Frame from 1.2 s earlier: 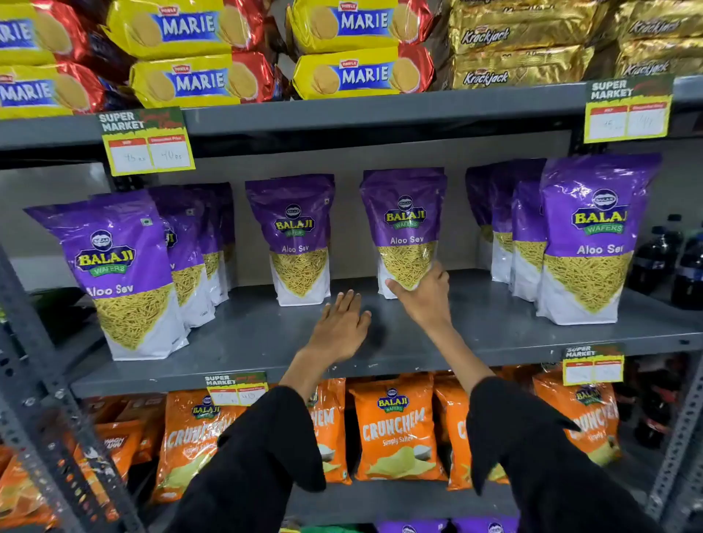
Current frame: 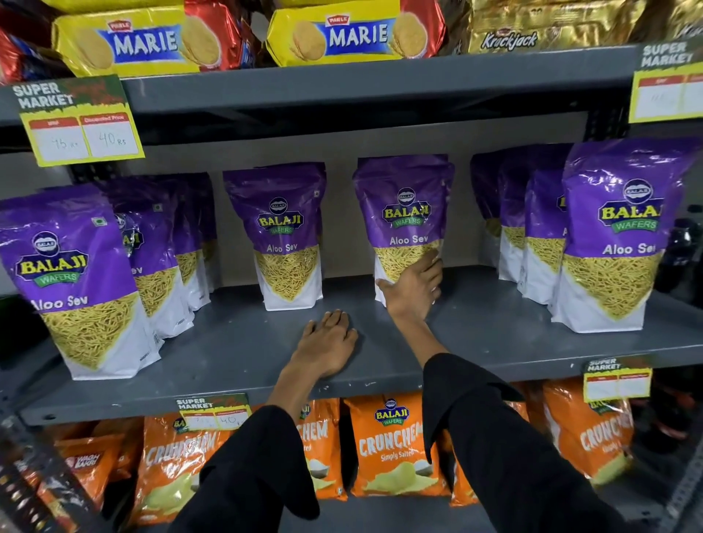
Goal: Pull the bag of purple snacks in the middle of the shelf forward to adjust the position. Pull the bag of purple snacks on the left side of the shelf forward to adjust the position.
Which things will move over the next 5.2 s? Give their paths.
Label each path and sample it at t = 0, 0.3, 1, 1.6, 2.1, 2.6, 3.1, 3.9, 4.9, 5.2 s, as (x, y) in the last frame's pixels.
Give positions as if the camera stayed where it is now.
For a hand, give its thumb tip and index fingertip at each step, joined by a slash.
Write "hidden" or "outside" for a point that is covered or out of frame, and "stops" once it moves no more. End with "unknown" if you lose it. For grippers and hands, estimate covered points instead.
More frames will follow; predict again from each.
purple Balaji Aloo Sev bag: (405, 233) (411, 239) (433, 252) (428, 249) (425, 250) stops
purple Balaji Aloo Sev bag: (281, 236) (281, 236) (281, 236) (281, 236) (281, 236) (281, 236) (282, 237) (287, 238) (271, 272) (268, 276)
left hand: (352, 329)/(345, 313) (352, 329)/(344, 314) (352, 329)/(344, 315) (352, 329)/(343, 316) (350, 329)/(343, 322) (296, 344)/(289, 321) (218, 342)/(219, 323) (222, 344)/(225, 324) stops
right hand: (375, 285)/(437, 257) (379, 294)/(445, 262) (395, 314)/(469, 284) (390, 312)/(466, 285) (385, 314)/(463, 284) (352, 336)/(378, 308) (247, 292)/(312, 273) (250, 302)/(312, 272) (226, 358)/(304, 312) (220, 363)/(301, 316)

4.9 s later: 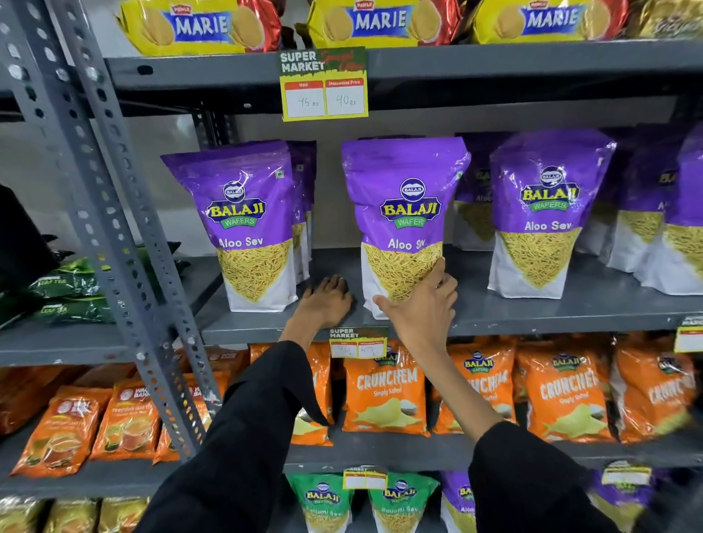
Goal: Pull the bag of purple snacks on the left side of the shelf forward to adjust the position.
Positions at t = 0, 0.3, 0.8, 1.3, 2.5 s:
right hand: (375, 296)/(442, 260) (374, 299)/(443, 263) (372, 299)/(440, 263) (370, 286)/(431, 254) (369, 283)/(429, 250)

